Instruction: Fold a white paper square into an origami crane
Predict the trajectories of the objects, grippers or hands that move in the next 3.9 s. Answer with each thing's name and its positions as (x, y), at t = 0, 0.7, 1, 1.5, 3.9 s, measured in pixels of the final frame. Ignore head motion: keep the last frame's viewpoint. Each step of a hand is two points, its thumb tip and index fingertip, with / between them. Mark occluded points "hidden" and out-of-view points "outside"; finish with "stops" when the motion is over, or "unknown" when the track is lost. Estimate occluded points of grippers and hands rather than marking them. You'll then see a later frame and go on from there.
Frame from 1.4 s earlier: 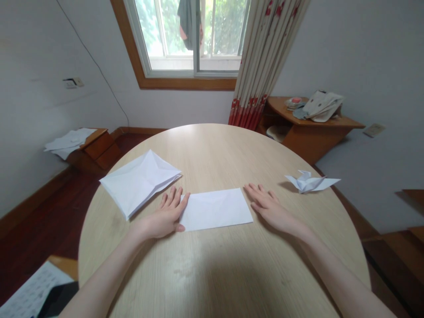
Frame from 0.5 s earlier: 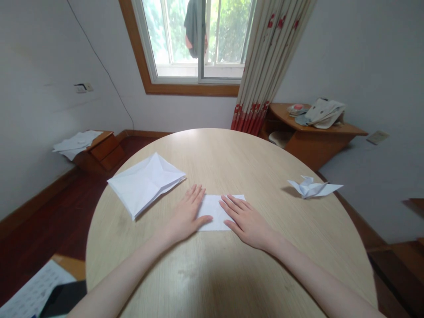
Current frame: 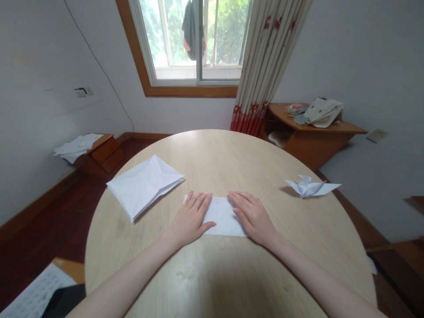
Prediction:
white paper square: (220, 216) (224, 217) (227, 226) (227, 220) (219, 204)
left hand: (217, 223)/(213, 195) (205, 221)/(217, 219) (205, 224)/(214, 226) (218, 267)/(228, 232) (201, 205)/(193, 185)
right hand: (235, 209)/(226, 196) (245, 204)/(235, 197) (241, 218)/(222, 214) (232, 222)/(221, 209) (239, 205)/(244, 188)

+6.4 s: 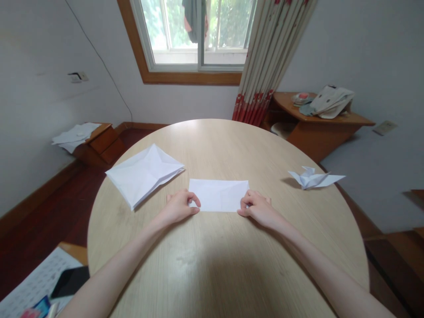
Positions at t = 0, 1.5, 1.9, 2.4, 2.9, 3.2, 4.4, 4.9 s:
white paper square: (218, 195) (224, 200) (224, 200) (223, 199) (222, 199) (220, 201) (224, 203) (229, 214)
left hand: (198, 210)/(199, 208) (186, 206)/(192, 205) (187, 205)/(192, 205) (185, 205)/(193, 204) (183, 203)/(192, 201) (191, 190)/(196, 183) (204, 205)/(215, 197) (211, 228)/(222, 203)
right hand: (240, 211)/(244, 214) (262, 211)/(269, 213) (250, 191)/(246, 192) (224, 209)/(218, 194) (224, 209)/(216, 193) (224, 210)/(216, 195) (232, 204)/(227, 185) (238, 204)/(233, 204)

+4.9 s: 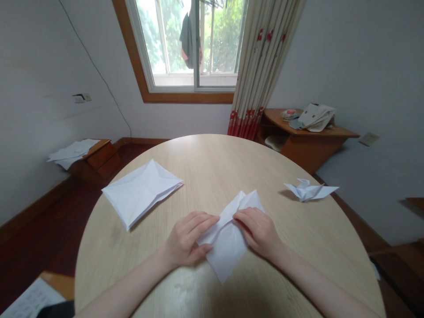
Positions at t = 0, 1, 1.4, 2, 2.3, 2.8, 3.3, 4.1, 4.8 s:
white paper square: (229, 231) (222, 215) (221, 216) (221, 216) (221, 214) (219, 208) (220, 214) (218, 214) (217, 216)
left hand: (211, 248)/(221, 220) (215, 264)/(218, 217) (215, 257)/(220, 218) (215, 251)/(222, 222) (206, 232)/(218, 222) (204, 216)/(201, 226) (203, 214)/(192, 219) (200, 213)/(189, 215) (209, 222)/(205, 217)
right hand: (238, 220)/(233, 220) (251, 222)/(231, 213) (245, 240)/(228, 217) (240, 237)/(225, 221) (250, 225)/(230, 218) (241, 211)/(242, 222) (238, 209)/(244, 220) (237, 209)/(244, 213) (231, 220)/(233, 223)

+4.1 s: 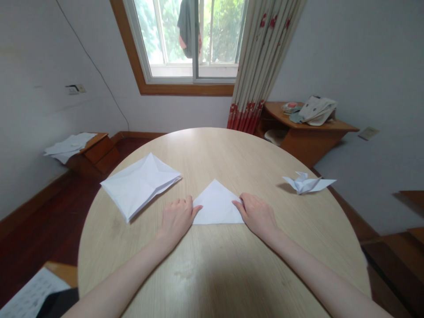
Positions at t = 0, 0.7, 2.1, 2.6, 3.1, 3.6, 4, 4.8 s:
left hand: (199, 206)/(188, 207) (208, 214)/(204, 210) (204, 223)/(202, 212) (191, 223)/(192, 215) (184, 223)/(185, 218) (176, 225)/(184, 216) (170, 224)/(185, 216) (168, 224)/(184, 217)
right hand: (235, 201)/(242, 205) (229, 212)/(231, 215) (235, 223)/(239, 225) (249, 223)/(257, 221) (261, 222)/(270, 220) (271, 222)/(279, 221) (274, 222)/(283, 220) (274, 218)/(281, 219)

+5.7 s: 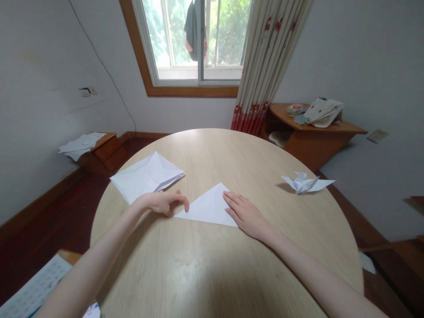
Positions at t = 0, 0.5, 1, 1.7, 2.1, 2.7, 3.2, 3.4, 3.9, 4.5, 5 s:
white paper square: (218, 208) (215, 208) (212, 208) (216, 199) (215, 197) (220, 202) (219, 202) (217, 195) (218, 203) (215, 206) (214, 207)
left hand: (169, 214)/(185, 212) (207, 211)/(202, 198) (201, 217)/(195, 209) (203, 219)/(210, 217) (206, 228)/(211, 215) (208, 235)/(214, 206) (200, 213)/(210, 206) (202, 209)/(207, 207) (199, 202)/(197, 211) (197, 203)/(188, 209) (196, 204)/(194, 203)
right hand: (227, 208)/(220, 197) (226, 208)/(219, 198) (223, 206)/(214, 196) (224, 221)/(212, 212) (239, 212)/(225, 208) (240, 217)/(222, 204) (244, 214)/(224, 209) (240, 208)/(230, 207) (237, 199)/(242, 209) (235, 201)/(241, 208) (234, 200)/(237, 202)

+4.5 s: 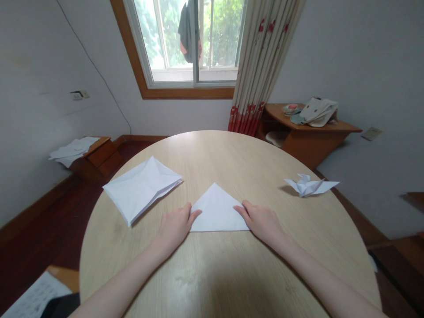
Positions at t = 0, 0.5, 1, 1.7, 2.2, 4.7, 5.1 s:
left hand: (198, 211)/(189, 217) (196, 211)/(194, 210) (205, 217)/(203, 217) (214, 227)/(205, 215) (213, 229)/(205, 217) (165, 232)/(175, 225) (164, 232)/(176, 225)
right hand: (238, 207)/(244, 214) (236, 206)/(240, 207) (238, 209)/(234, 210) (221, 228)/(225, 230) (224, 232)/(228, 234) unknown

